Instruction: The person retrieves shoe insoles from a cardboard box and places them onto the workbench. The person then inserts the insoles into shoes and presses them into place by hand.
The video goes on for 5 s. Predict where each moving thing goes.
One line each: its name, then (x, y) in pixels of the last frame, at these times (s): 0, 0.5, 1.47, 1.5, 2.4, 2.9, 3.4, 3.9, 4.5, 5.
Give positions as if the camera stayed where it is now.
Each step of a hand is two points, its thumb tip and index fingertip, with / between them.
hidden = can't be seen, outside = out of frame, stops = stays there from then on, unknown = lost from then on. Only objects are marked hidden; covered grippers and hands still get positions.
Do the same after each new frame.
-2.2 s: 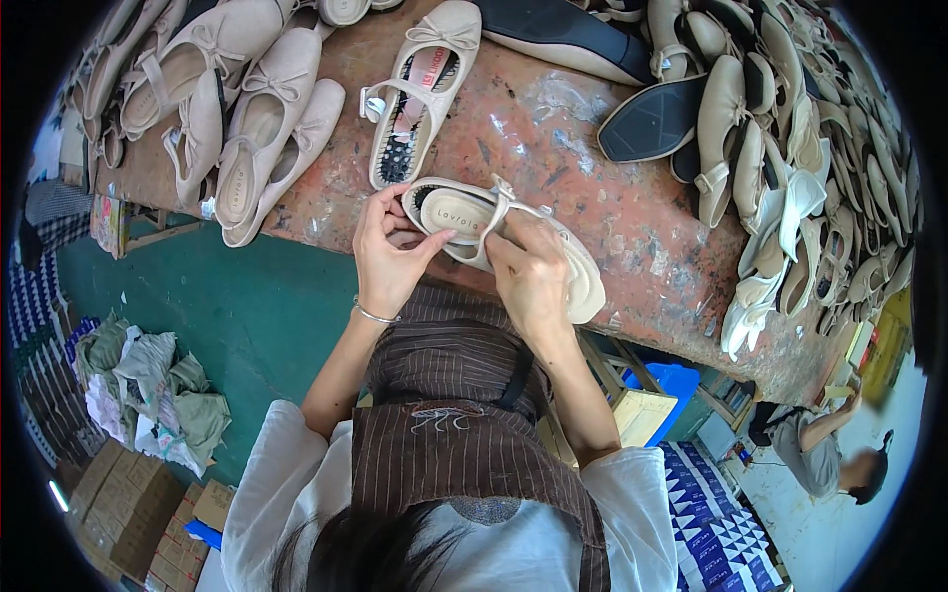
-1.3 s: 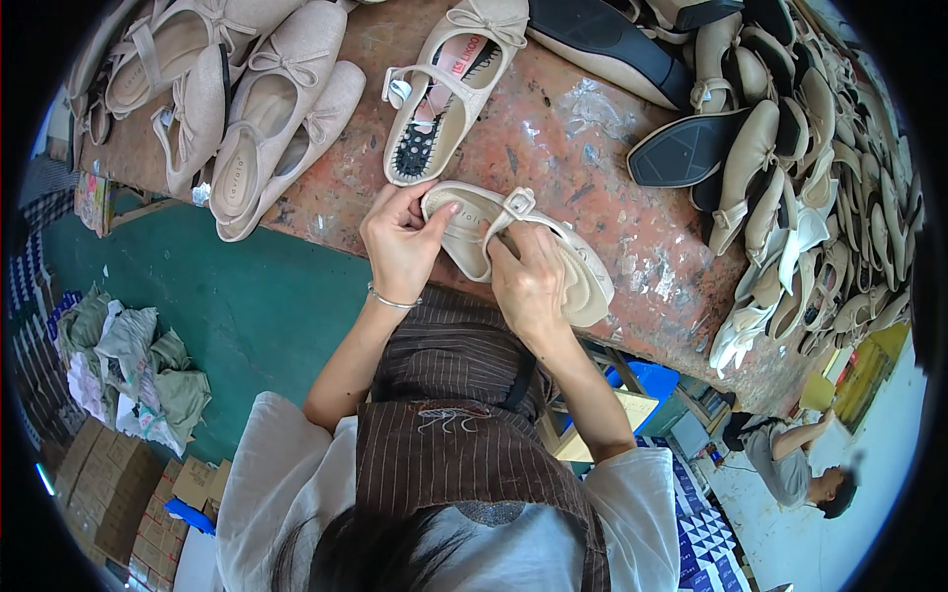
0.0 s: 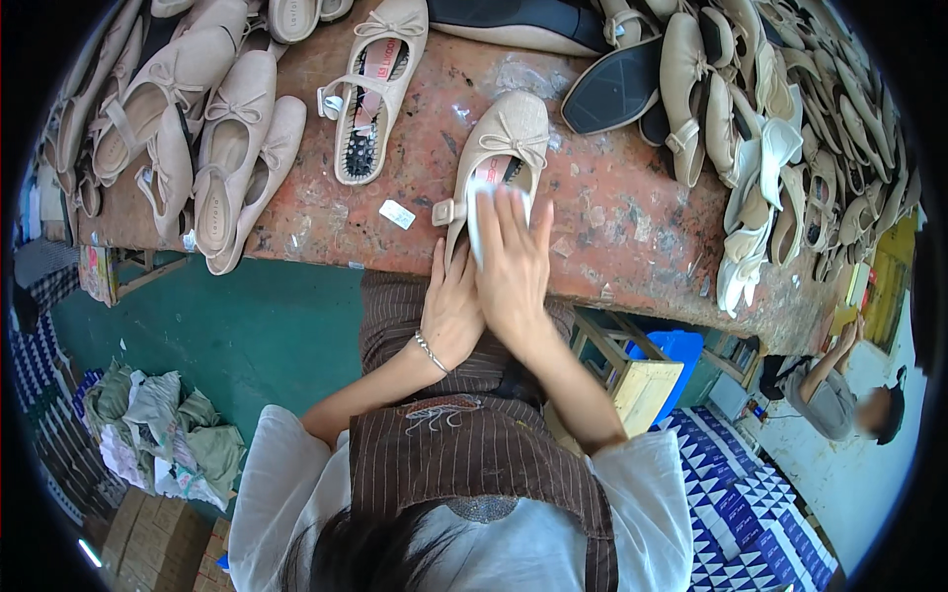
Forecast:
beige bow flat shoe: (496, 178) (496, 172) (454, 153) (454, 154) (296, 12) stops
beige bow flat shoe: (378, 89) (378, 89) (378, 89) (378, 89) (380, 62) (488, 234) (477, 234) (469, 230) (472, 233) (482, 219)
beige insole with white underside: (489, 219) (483, 192) (475, 169) (486, 170) outside outside hidden hidden hidden hidden
beige insole with white underside: hidden hidden hidden hidden (803, 186) (682, 271) (510, 245) (483, 235) (492, 243) (489, 215)
left hand: (497, 294)/(496, 245) (496, 287)/(493, 244) (491, 266)/(477, 218) (487, 256)/(475, 212) (397, 119)/(380, 110) (441, 266)/(447, 251) (418, 236)/(386, 199) (416, 228)/(390, 199) (396, 210)/(390, 206) (393, 223)/(389, 227)
right hand: (490, 238)/(491, 196) (492, 194)/(500, 171) (466, 174)/(460, 144) (484, 189)/(474, 160) (809, 228)/(825, 194) (730, 256)/(717, 196) (481, 257)/(468, 243) (441, 236)/(435, 229) (452, 256)/(425, 235) (494, 239)/(481, 218)

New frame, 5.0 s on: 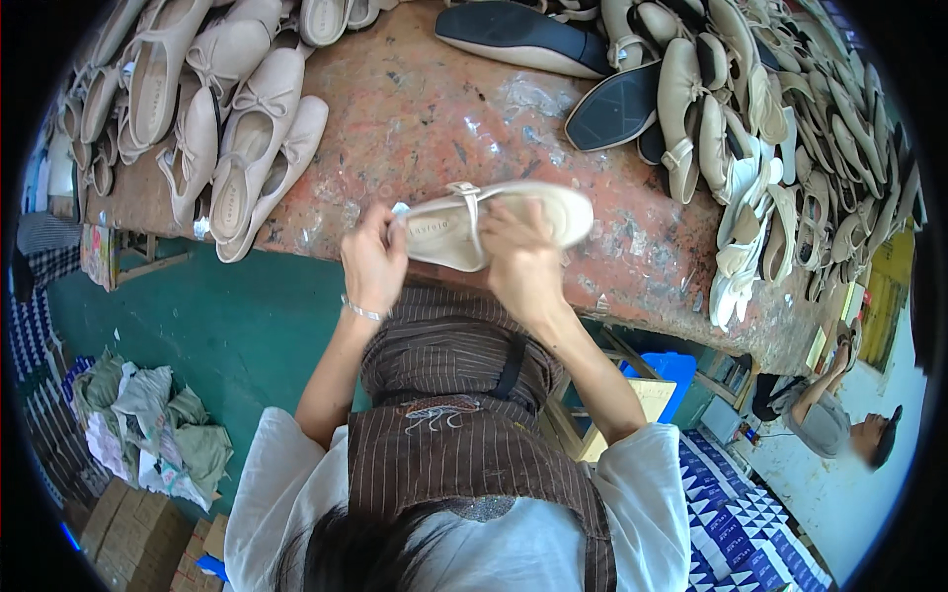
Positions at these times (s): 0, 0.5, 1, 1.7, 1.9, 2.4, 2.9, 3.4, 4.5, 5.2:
beige bow flat shoe: (486, 225) (498, 184) (500, 188) (506, 186) (509, 183) (510, 182) (494, 176) (438, 166) (338, 129) (338, 129)
beige insole with white underside: (492, 222) (498, 233) (503, 223) (506, 194) (512, 192) (514, 183) (477, 179) (433, 176) (336, 145) (336, 145)
beige insole with white underside: hidden hidden hidden hidden hidden hidden hidden hidden (693, 295) (530, 253)
left hand: (400, 226)/(396, 229) (501, 315)/(501, 266) (492, 309)/(490, 273) (495, 301)/(494, 265) (496, 302)/(495, 267) (492, 301)/(495, 266) (482, 301)/(483, 257) (432, 231)/(438, 195) (560, 284)/(569, 229) (419, 225)/(388, 191)
right hand: (496, 245)/(485, 225) (511, 252)/(508, 232) (497, 244)/(486, 198) (491, 205)/(501, 172) (492, 220)/(507, 174) (503, 210)/(515, 171) (486, 178)/(499, 152) (734, 214)/(739, 194) (702, 283)/(684, 257) (520, 270)/(511, 248)

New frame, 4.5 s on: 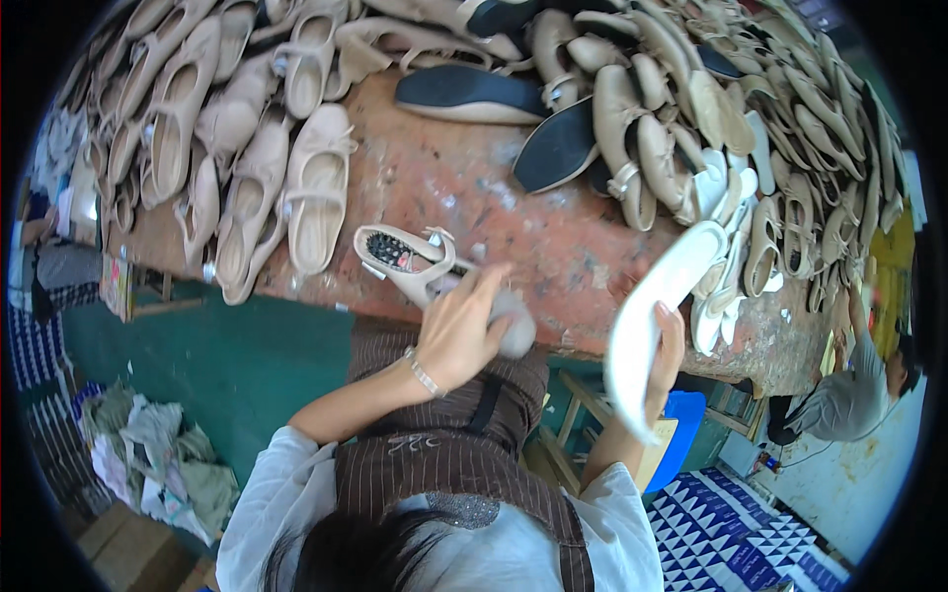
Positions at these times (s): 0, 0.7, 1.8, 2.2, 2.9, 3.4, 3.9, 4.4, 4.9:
beige bow flat shoe: (440, 284) (447, 278) (448, 279) (449, 264) (470, 231) (469, 231) (483, 234) (476, 230) (439, 214)
beige insole with white underside: (652, 318) (484, 295) (461, 285) (453, 265) (469, 239) (466, 250) (480, 239) (460, 231) (438, 222)
left hand: (507, 320)/(509, 267) (388, 276)/(362, 247) (382, 255)/(377, 256) (377, 274)/(370, 277) (464, 350)/(466, 313) (464, 341)/(461, 303) (470, 340)/(471, 310) (461, 338)/(460, 312) (426, 279)/(434, 247)
right hand: (658, 304)/(640, 282) (478, 311)/(465, 292) (431, 305)/(397, 277) (465, 285)/(453, 258) (461, 261)/(458, 223) (468, 269)/(469, 225) (462, 282)/(483, 235) (452, 247)/(473, 218) (638, 258)/(635, 230)

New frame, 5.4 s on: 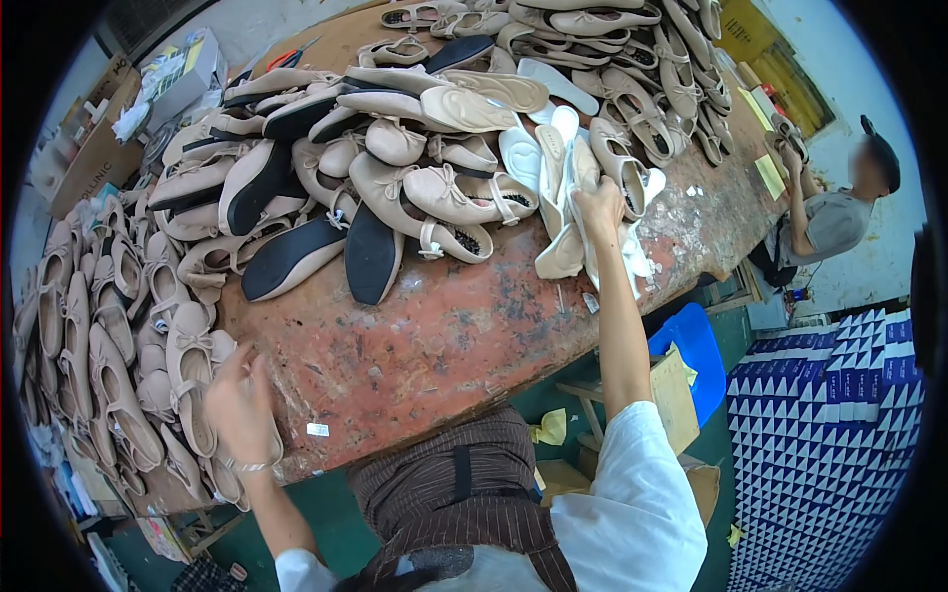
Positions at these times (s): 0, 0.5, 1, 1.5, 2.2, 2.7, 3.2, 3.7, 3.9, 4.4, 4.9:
beige bow flat shoe: (467, 195) (467, 217) (416, 416) (416, 416) (418, 424) (356, 407) (337, 416) (333, 419) (338, 418) (325, 421) (326, 422)
beige insole with white underside: (258, 388) (198, 398) stops
beige insole with white underside: (588, 185) (628, 181) (486, 206) (619, 199) (449, 385) (342, 425) (263, 436) (285, 434) (285, 437) (275, 442) (293, 436)
beige insole with white underside: hidden (558, 257) (523, 270) (482, 285) (474, 290) stops
left hand: (268, 366)/(256, 353) (499, 255)/(478, 247) (478, 312)/(457, 279) (432, 246)/(435, 248) (379, 400)/(374, 386) (316, 433)/(300, 432) (336, 437)/(300, 428) (359, 441)/(337, 440) (342, 442)/(308, 436) (332, 434)/(308, 429) (322, 429)/(314, 430)
right hand: (572, 195)/(599, 180) (598, 202)/(603, 192) (490, 238)/(481, 216) (621, 205)/(639, 182) (524, 325)/(497, 291) (424, 405)/(401, 392) (410, 393)/(387, 387) (388, 415)/(371, 411) (377, 419)/(363, 416) (354, 419)/(345, 418) (366, 426)/(346, 422)

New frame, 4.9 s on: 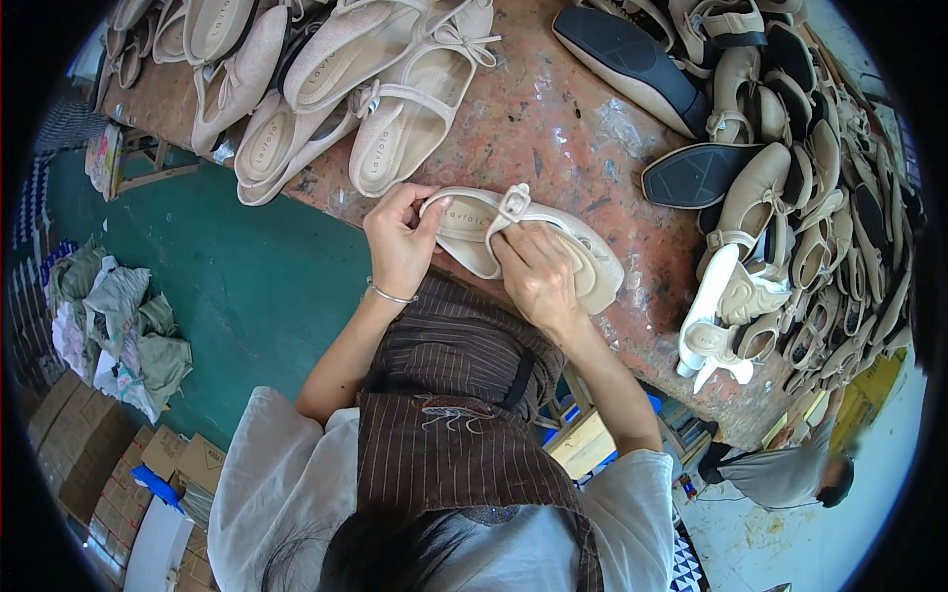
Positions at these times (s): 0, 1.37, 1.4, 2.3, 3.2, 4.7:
beige bow flat shoe: (518, 240) (557, 213) (559, 212) (539, 193) hidden hidden
beige insole with white underside: (526, 249) (558, 220) (560, 218) hidden hidden hidden
beige insole with white underside: (707, 300) (707, 300) (707, 300) (707, 300) (749, 347) (634, 314)
left hand: (445, 205)/(435, 196) (509, 333)/(528, 295) (509, 333)/(526, 296) (512, 321)/(525, 284) (718, 284)/(750, 178) (745, 293)/(699, 299)
right hand: (503, 258)/(492, 235) (545, 237)/(555, 200) (546, 239)/(560, 202) (547, 207)/(548, 210) (750, 337)/(769, 326) (801, 413)/(799, 389)

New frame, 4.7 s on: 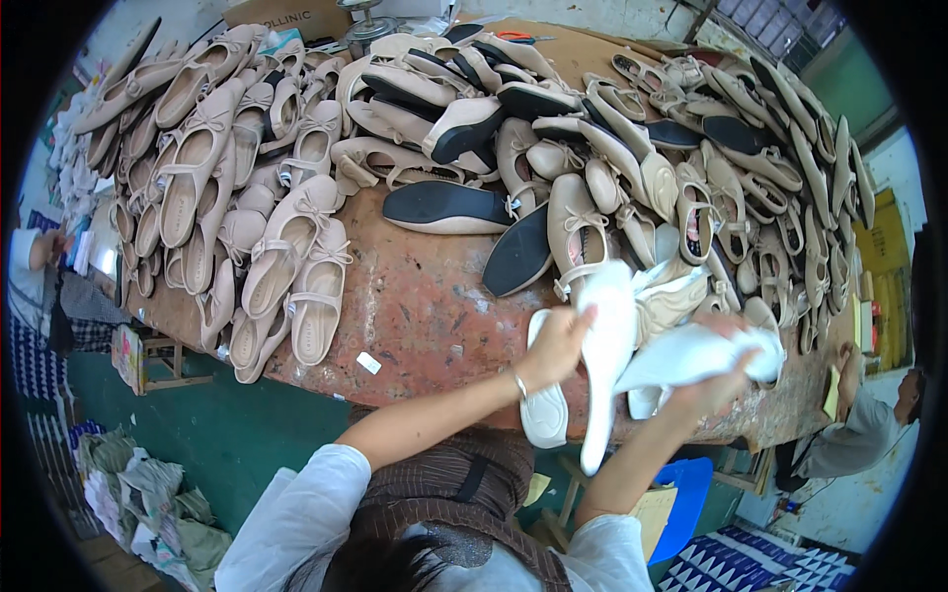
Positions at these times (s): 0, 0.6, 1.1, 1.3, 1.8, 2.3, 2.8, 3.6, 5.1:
beige bow flat shoe: (462, 129) (455, 122) (437, 371) (434, 373) (427, 366) (432, 367) (435, 373) (430, 332) (434, 326)
beige insole with white underside: (696, 358) (496, 443) (542, 334) (507, 337) (479, 399) (440, 376) (446, 379) (429, 368) (432, 336)
beige insole with white underside: (606, 352) (535, 316) stops
left hand: (593, 307)/(572, 340) (457, 137)/(442, 141) (391, 403)/(395, 385) (416, 395)/(413, 383) (382, 361)/(366, 335) (387, 360)/(376, 339) (380, 344)/(376, 341) (437, 428)/(429, 412) (438, 387)/(430, 367)
right hand: (764, 353)/(741, 337) (508, 415)/(484, 410) (546, 361)/(546, 335) (497, 336)/(487, 317) (460, 403)/(453, 387) (413, 373)/(405, 364) (413, 383)/(392, 360) (438, 379)/(438, 357) (462, 359)/(455, 333)

